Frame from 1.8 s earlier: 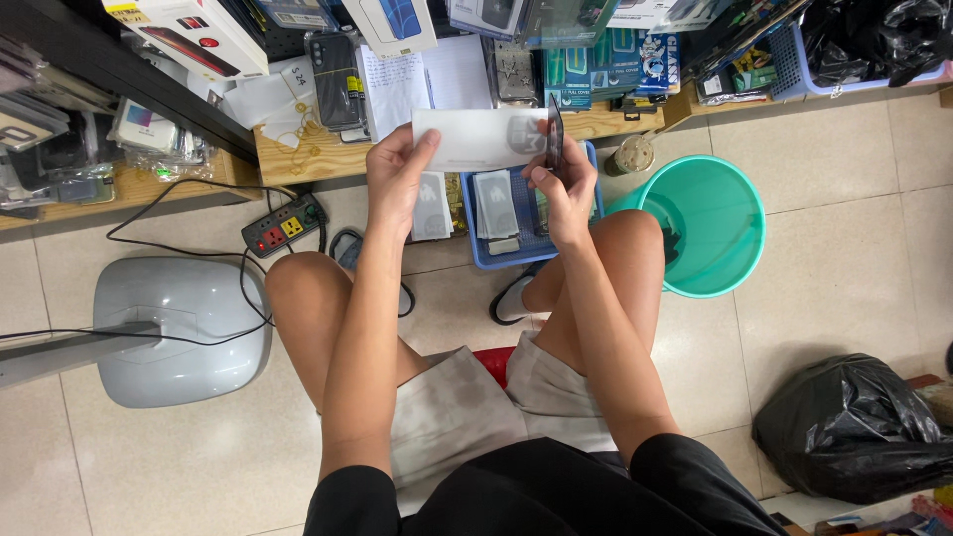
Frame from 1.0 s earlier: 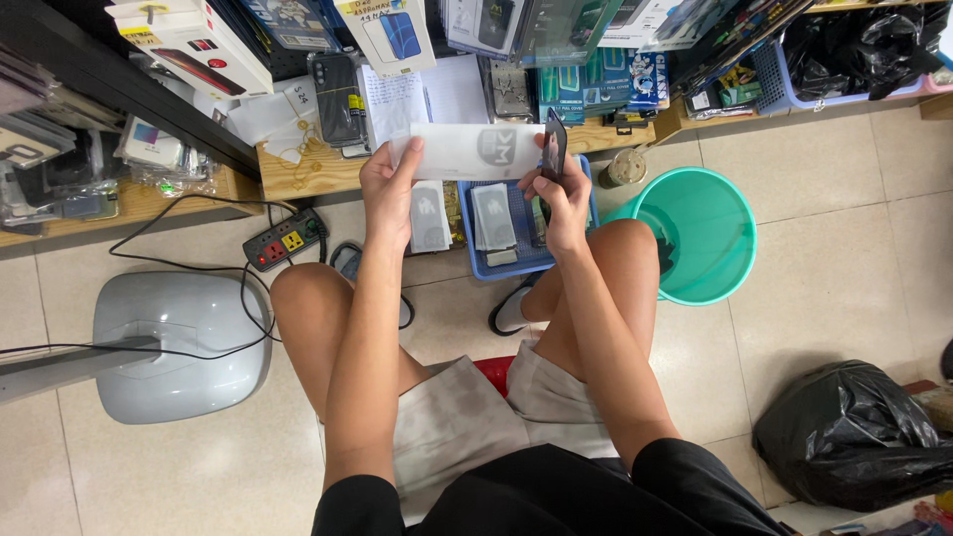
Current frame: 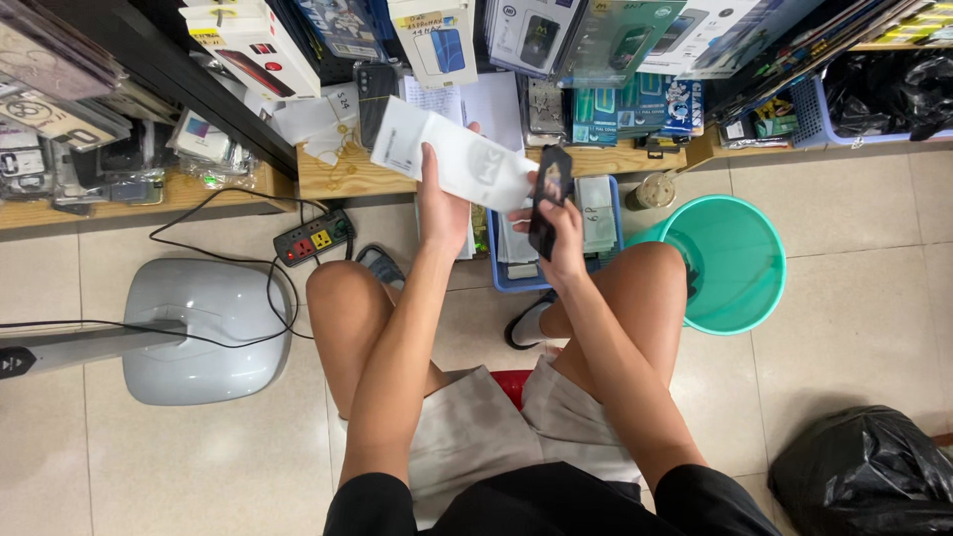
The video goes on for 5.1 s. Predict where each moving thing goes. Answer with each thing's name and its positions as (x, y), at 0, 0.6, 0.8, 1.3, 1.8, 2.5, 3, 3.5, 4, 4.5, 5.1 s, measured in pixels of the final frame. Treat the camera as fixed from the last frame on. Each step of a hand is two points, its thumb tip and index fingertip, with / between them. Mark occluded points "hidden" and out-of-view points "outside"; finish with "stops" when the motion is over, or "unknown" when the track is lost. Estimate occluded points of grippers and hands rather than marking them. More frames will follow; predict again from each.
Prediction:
white translucent packaging sleeve: (454, 155) (455, 154) (475, 181) (503, 205) (516, 238) (511, 254) (510, 266) (536, 259) (522, 263) (514, 237) (503, 229)
black glass screen protector: (549, 199) (564, 186) (576, 192) (556, 196) (620, 171) (607, 174) (587, 179) (578, 175) (558, 196) hidden hidden
left hand: (425, 140)/(447, 123) (425, 141)/(433, 135) (456, 152)/(465, 162) (507, 161)/(500, 188) (538, 203)/(505, 228) (542, 227)/(532, 238) (545, 240)/(510, 242) (550, 229)/(508, 235) (544, 223)/(505, 231) (530, 200)/(520, 217) (531, 190)/(521, 206)
right hand: (543, 202)/(533, 177) (554, 192)/(550, 175) (570, 186)/(558, 163) (557, 201)/(541, 173) (669, 178)/(602, 134) (649, 179)/(580, 142) (626, 173)/(560, 158) (619, 180)/(541, 174) (615, 174)/(581, 149) (535, 196)/(533, 177) (528, 207)/(542, 182)

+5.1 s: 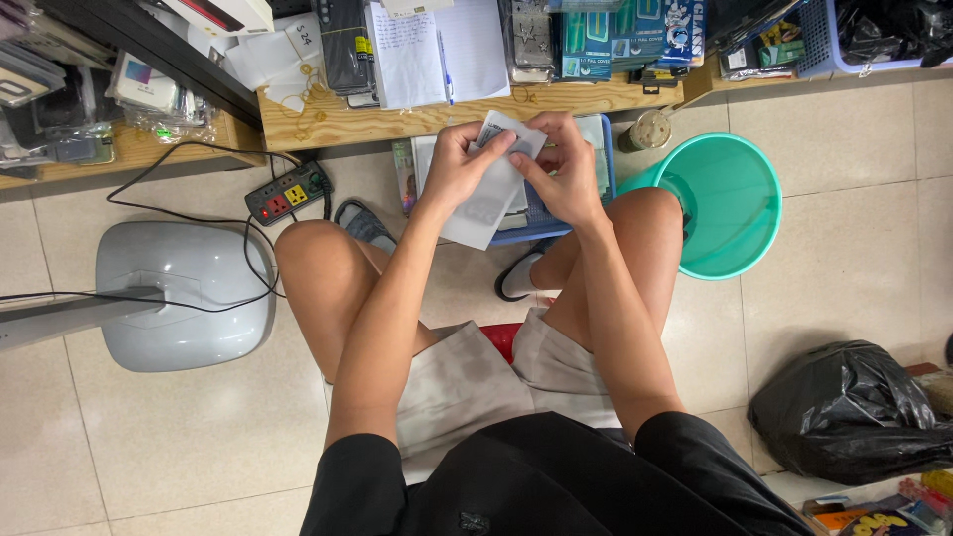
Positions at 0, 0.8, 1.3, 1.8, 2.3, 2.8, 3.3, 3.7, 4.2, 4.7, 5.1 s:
white translucent packaging sleeve: (490, 180) (501, 165) (487, 167) (484, 141) (491, 145) (508, 177) (508, 161) (505, 187) stops
white translucent packaging sleeve: (423, 161) (423, 161) (423, 161) (423, 161) (423, 161) (423, 161) (423, 161) (423, 161) (358, 79) (364, 49) (476, 245)
left hand: (520, 135)/(509, 153) (507, 169)/(502, 151) (504, 162)/(498, 143) (472, 123)/(466, 113) (449, 103)/(444, 88) (476, 113)/(480, 108) (463, 102)/(467, 90) (516, 131)/(515, 115) (512, 118)/(514, 102) (453, 105)/(401, 72) (512, 144)/(464, 92)
right hand: (517, 154)/(532, 125) (532, 140)/(543, 120) (525, 141)/(532, 131) (484, 175)/(508, 122) (475, 173)/(501, 141) (493, 200)/(526, 188) (497, 176)/(507, 170) (465, 166)/(471, 163) (435, 161)/(437, 162) (475, 145)/(485, 142) (495, 199)/(505, 186)

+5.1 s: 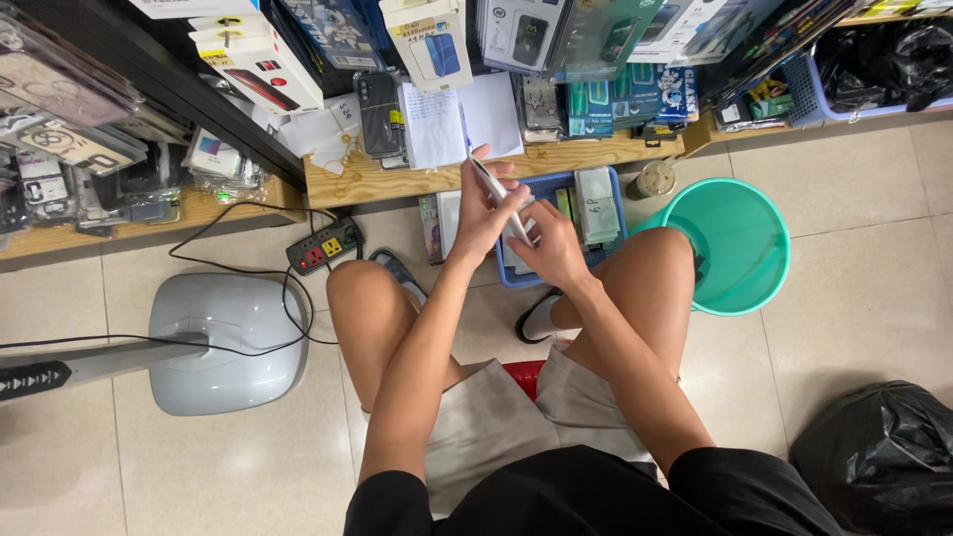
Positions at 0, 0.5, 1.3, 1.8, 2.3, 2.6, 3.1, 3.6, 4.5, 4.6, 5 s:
white translucent packaging sleeve: (500, 199) (492, 206) (515, 184) (520, 188) (521, 189) (514, 188) (527, 207) (522, 208) (492, 175) (491, 175) (484, 181)
black glass screen protector: hidden hidden (530, 176) (531, 184) (542, 182) (549, 176) (565, 205) (642, 157) (527, 193) (526, 193) (515, 196)
left hand: (526, 188)/(483, 147) (505, 178)/(488, 160) (526, 209)/(506, 153) (526, 215)/(516, 159) (522, 216)/(515, 163) (517, 213)/(510, 166) (557, 250)/(547, 187) (551, 234)/(524, 189) (496, 160)/(502, 176) (497, 161)/(503, 176) (483, 164)/(483, 187)
right hand: (512, 237)/(521, 225) (516, 237)/(525, 242) (572, 178)/(555, 174) (543, 189)/(540, 194) (569, 178)/(561, 185) (601, 164)/(599, 177) (553, 244)/(550, 174) (674, 177)/(630, 121) (550, 187)/(506, 197) (551, 188)/(506, 198) (540, 192)/(500, 199)

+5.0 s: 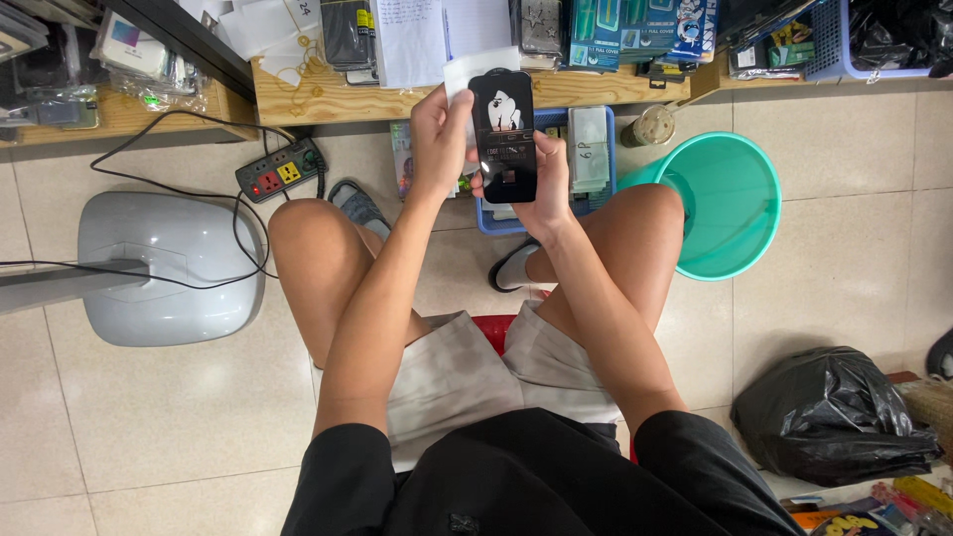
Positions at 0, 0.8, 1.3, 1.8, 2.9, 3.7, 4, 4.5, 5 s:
white translucent packaging sleeve: (468, 116) (462, 110) (467, 105) (460, 101) (462, 101) (490, 127) (487, 110) (467, 108) (466, 105)
black glass screen protector: (503, 136) (504, 139) (507, 125) (500, 123) (501, 122) (509, 90) (495, 100) (489, 104) (482, 103)
left hand: (467, 92)/(465, 121) (474, 84)/(468, 117) (474, 84)/(474, 113) (467, 78)/(464, 115) (470, 78)/(471, 111) (462, 81)/(492, 92) (473, 90)/(490, 102) (467, 78)/(476, 73) (460, 74)/(470, 69)
right hand: (533, 134)/(484, 138) (533, 131)/(483, 139) (542, 120)/(481, 123) (536, 122)/(471, 134) (535, 123)/(473, 135) (522, 130)/(527, 105) (483, 143)/(520, 98) (525, 127)/(525, 108) (515, 138)/(520, 106)

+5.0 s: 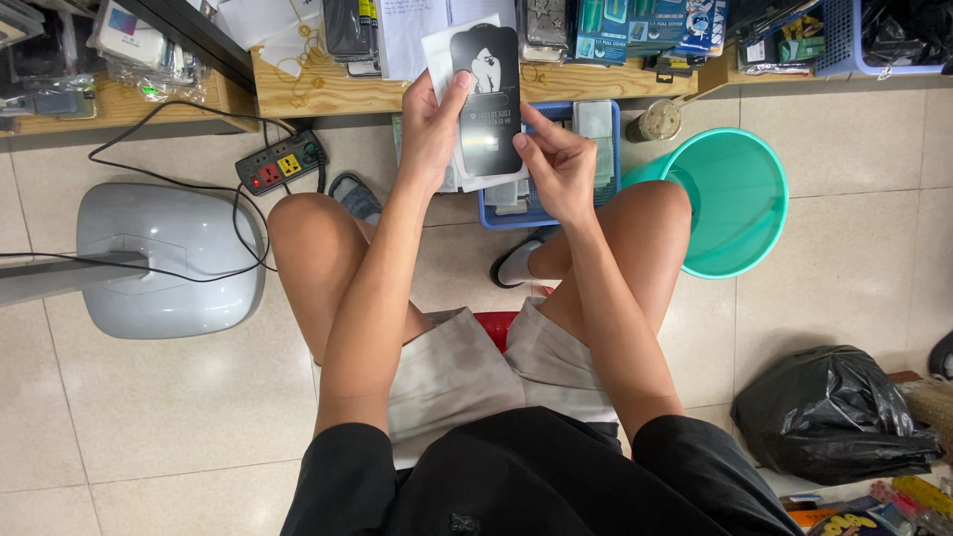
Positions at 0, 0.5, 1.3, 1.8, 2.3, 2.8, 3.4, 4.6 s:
white translucent packaging sleeve: (471, 104) (472, 103) (472, 101) (472, 100) (471, 116) (470, 112) (457, 92) (486, 85)
black glass screen protector: (487, 101) (488, 99) (491, 98) (492, 98) (513, 114) (583, 118) (540, 142) (567, 131)
left hand: (465, 72)/(475, 66) (467, 73)/(478, 65) (470, 75)/(479, 71) (470, 76)/(478, 76) (497, 94)/(480, 78) (461, 73)/(465, 78) (429, 59)/(397, 47) (451, 72)/(435, 53)
right hand: (520, 138)/(525, 105) (520, 138)/(526, 106) (521, 137)/(529, 107) (520, 139)/(528, 108) (506, 139)/(547, 93) (571, 124)/(573, 97) (537, 120)/(510, 102) (565, 117)/(540, 98)

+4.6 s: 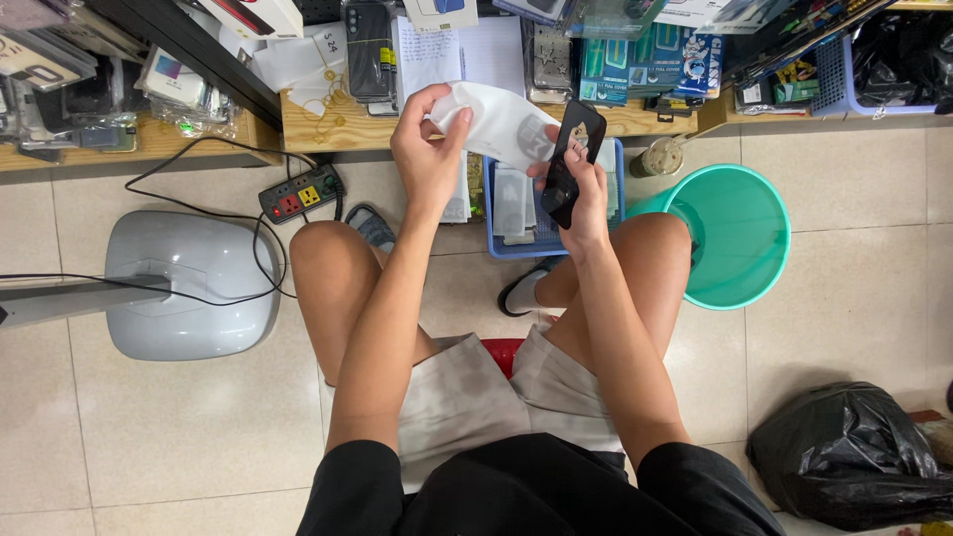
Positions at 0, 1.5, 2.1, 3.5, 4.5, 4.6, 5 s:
white translucent packaging sleeve: (496, 122) (495, 101) (446, 115) (510, 223) (507, 228) stops
black glass screen protector: (572, 164) (601, 155) (558, 169) (631, 145) (608, 149) (608, 149) (595, 152)
left hand: (465, 110)/(450, 94) (391, 83)/(424, 76) (393, 82)/(400, 60) (546, 202)/(516, 210) (544, 213)/(510, 214) (545, 213)/(501, 205) (550, 222)/(498, 203)
right hand: (569, 151)/(546, 134) (614, 138)/(573, 120) (564, 153)/(530, 138) (683, 136)/(617, 116) (654, 135)/(593, 117) (653, 135)/(592, 117) (640, 135)/(584, 125)

